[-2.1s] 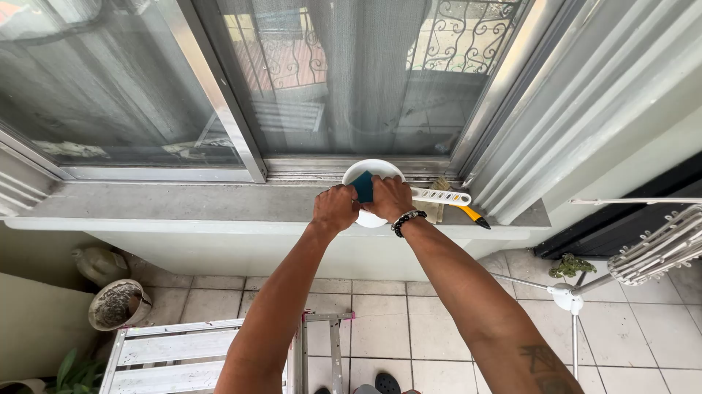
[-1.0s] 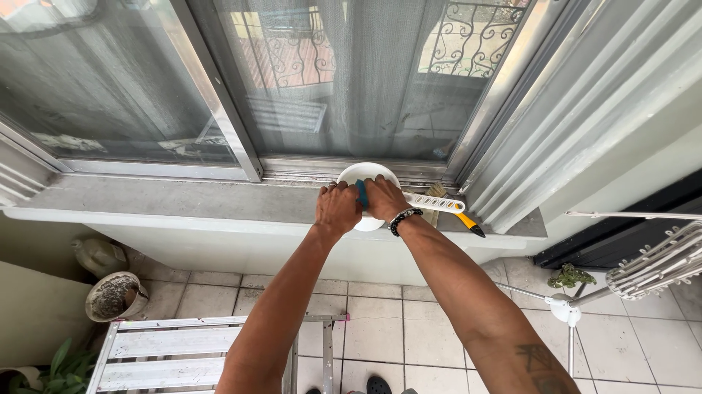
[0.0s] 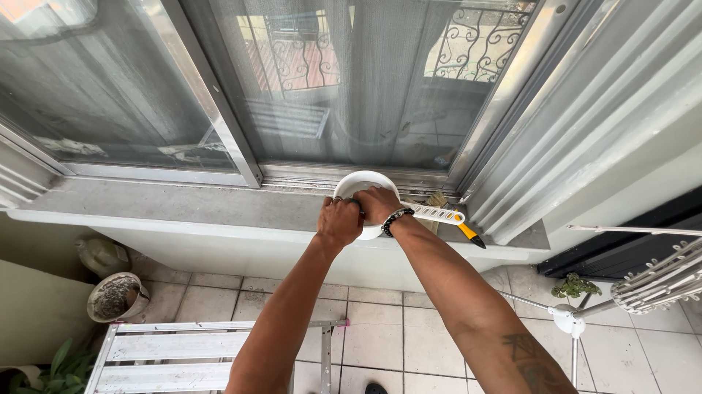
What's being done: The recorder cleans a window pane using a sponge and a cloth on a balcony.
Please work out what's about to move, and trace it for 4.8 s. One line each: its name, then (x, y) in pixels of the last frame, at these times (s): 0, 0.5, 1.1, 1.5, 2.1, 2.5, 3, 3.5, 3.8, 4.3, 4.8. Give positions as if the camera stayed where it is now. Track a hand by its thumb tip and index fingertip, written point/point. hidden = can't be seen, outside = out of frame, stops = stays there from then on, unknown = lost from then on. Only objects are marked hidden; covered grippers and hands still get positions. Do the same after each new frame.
blue sponge: (355, 204) (360, 187) (352, 209) (353, 190) (364, 183) (318, 211) (200, 287) (68, 341) (26, 353) outside (26, 246)
left hand: (356, 217)/(352, 219) (358, 204)/(351, 175) (345, 217)/(347, 199) (347, 200)/(337, 178) (352, 189)/(351, 195) (303, 204)/(304, 214) (175, 281)/(178, 281) (38, 331)/(55, 327) (14, 335)/(31, 324) outside (12, 236)/(17, 224)
right hand: (364, 215)/(361, 207) (366, 194)/(366, 182) (361, 210)/(355, 204) (352, 201)/(361, 185) (359, 182)/(366, 177) (312, 207)/(312, 205) (177, 291)/(187, 284) (34, 355)/(77, 302) outside/(9, 337) outside (12, 288)/(17, 232)

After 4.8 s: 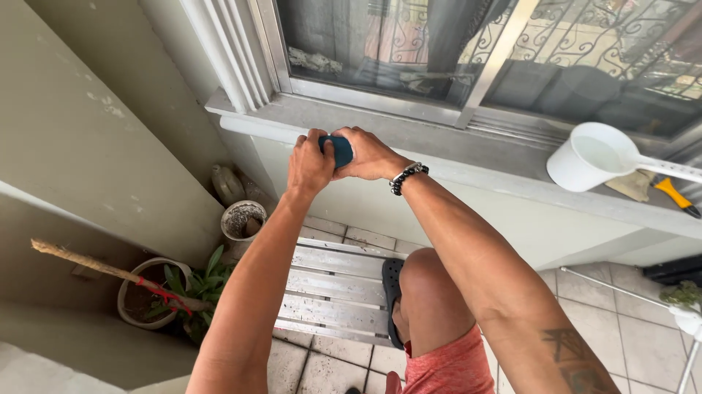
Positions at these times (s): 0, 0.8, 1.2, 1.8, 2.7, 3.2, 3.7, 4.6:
blue sponge: (337, 151) (338, 31) outside outside outside outside outside outside
left hand: (328, 141)/(323, 133) (330, 17)/(323, 14) outside outside outside outside outside outside
right hand: (335, 180)/(334, 138) (337, 57)/(335, 10) outside outside outside outside unknown

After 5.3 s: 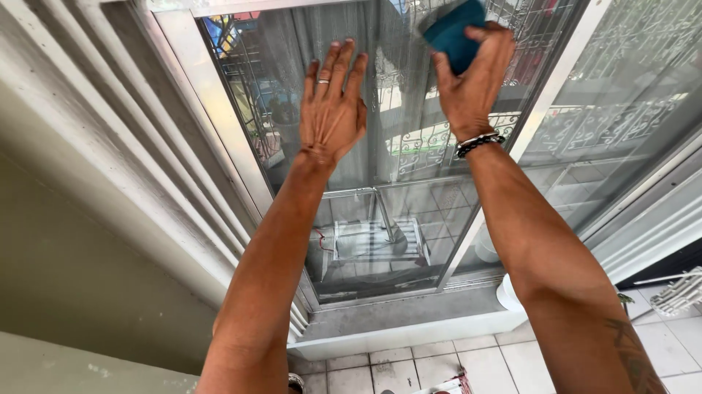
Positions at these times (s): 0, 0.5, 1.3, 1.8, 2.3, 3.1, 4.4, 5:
blue sponge: (456, 35) (313, 55) (559, 33) (259, 93) (512, 71) (304, 121) (331, 142) (370, 146)
left hand: (352, 96)/(360, 54) (292, 93)/(283, 52) (290, 106)/(290, 84) (260, 124)/(246, 97) (346, 134)/(355, 110) (287, 142)/(283, 111) (290, 163)/(292, 139) (309, 173)/(312, 148)
right hand: (429, 55)/(460, 30) (308, 76)/(321, 51) (531, 38)/(562, 37) (267, 117)/(259, 89) (497, 82)/(522, 74) (296, 141)/(307, 119) (327, 161)/(338, 139) (365, 161)/(380, 143)

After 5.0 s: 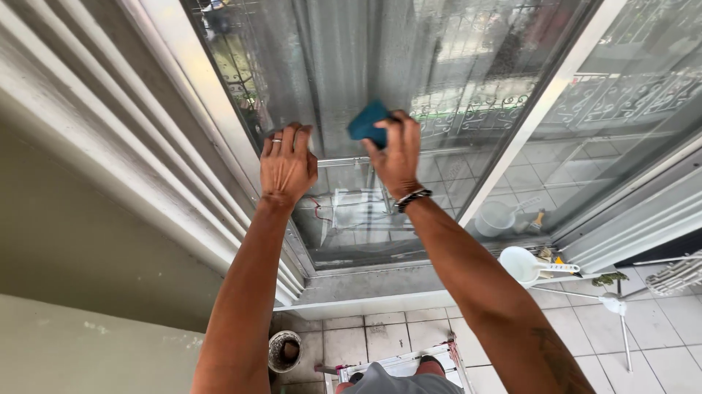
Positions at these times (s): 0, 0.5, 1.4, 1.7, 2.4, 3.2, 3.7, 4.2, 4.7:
blue sponge: (371, 124) (505, 118) (345, 145) (469, 134) (331, 164) (482, 158) (394, 161) (297, 180) (412, 175)
left hand: (305, 153)/(308, 126) (318, 158)/(326, 133) (306, 168)/(308, 140) (347, 171)/(357, 138) (294, 178)/(296, 151) (320, 181)/(324, 162) (312, 187)/(315, 163) (283, 199)/(279, 178) (346, 197)/(351, 178)
right hand: (365, 140)/(381, 121) (475, 116)/(511, 118) (345, 162)/(352, 145) (450, 145)/(479, 133) (329, 178)/(337, 163) (459, 162)/(489, 159) (375, 172)/(401, 161) (293, 194)/(299, 177) (411, 190)/(421, 175)

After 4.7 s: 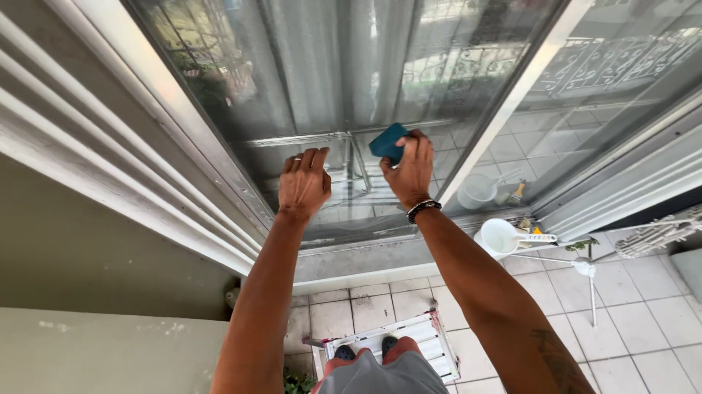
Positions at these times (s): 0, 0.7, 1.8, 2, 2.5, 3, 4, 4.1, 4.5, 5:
blue sponge: (391, 143) (354, 154) (430, 159) (461, 159) (371, 187) (368, 202) (359, 231) (354, 235) (351, 270) (359, 321)
left hand: (321, 171)/(325, 150) (287, 181)/(289, 164) (316, 193)/(320, 183) (339, 197)/(342, 176) (360, 209)/(355, 171) (359, 223)/(351, 188) (351, 244)/(350, 218) (344, 247)/(344, 224) (343, 277)/(345, 261) (352, 328)/(354, 310)
right hand: (390, 160)/(400, 144) (340, 166)/(363, 152) (416, 171)/(439, 161) (444, 170)/(471, 163) (373, 209)/(377, 176) (377, 219)/(370, 192) (368, 244)/(362, 221) (363, 251)/(358, 230) (357, 281)/(354, 263) (365, 334)/(366, 316)

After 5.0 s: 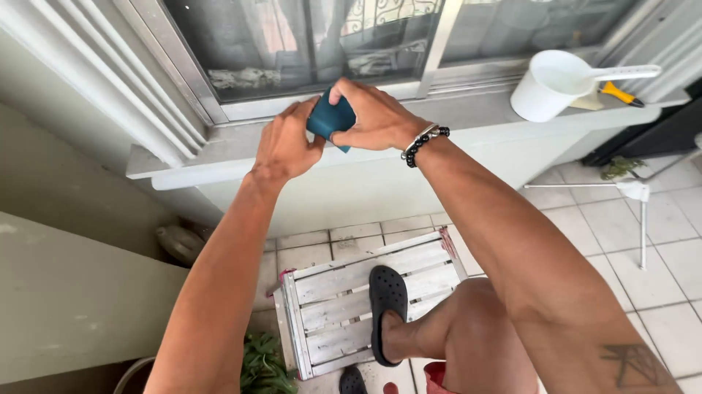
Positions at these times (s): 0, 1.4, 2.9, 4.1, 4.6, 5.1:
blue sponge: (331, 117) (557, 173) (458, 117) (348, 148) (348, 163) (347, 170)
left hand: (319, 137)/(321, 98) (565, 206)/(552, 138) (472, 143)/(444, 107) (364, 176)/(337, 134) (358, 193)/(333, 151) (360, 201)/(331, 158)
right hand: (343, 140)/(343, 100) (568, 192)/(562, 156) (470, 130)/(461, 108) (360, 166)/(350, 139) (355, 182)/(347, 153) (355, 192)/(347, 163)

